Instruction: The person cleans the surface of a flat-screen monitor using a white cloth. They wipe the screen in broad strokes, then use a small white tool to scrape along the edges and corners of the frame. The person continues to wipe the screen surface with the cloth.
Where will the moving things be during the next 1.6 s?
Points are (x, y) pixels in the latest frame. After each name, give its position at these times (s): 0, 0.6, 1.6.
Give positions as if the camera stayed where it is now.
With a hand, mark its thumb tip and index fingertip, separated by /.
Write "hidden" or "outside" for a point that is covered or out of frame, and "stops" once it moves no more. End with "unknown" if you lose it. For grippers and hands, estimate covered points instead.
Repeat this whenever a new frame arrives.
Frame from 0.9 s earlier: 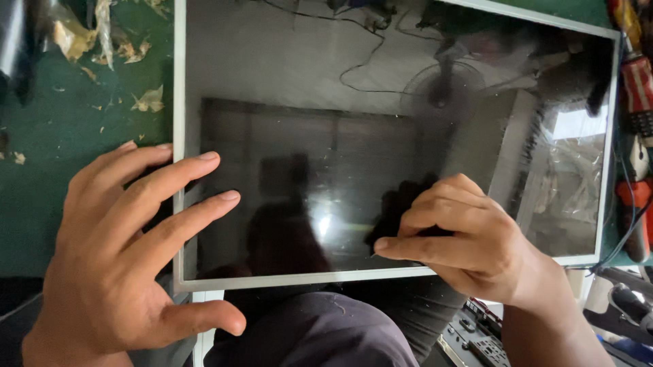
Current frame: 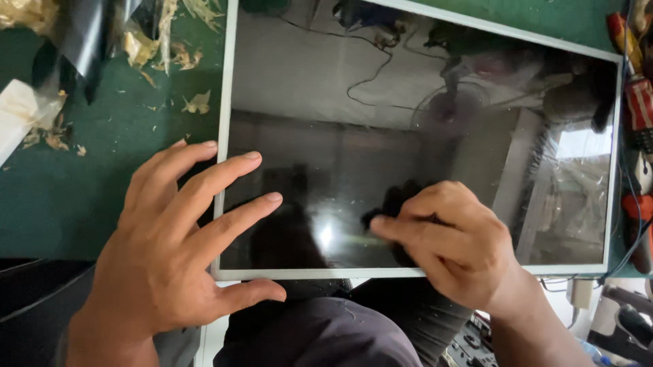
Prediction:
small razor blade scraper: (370, 231) (365, 246) (386, 205)
right hand: (404, 239)/(380, 235) (396, 242)/(379, 237) (403, 221)/(402, 218)

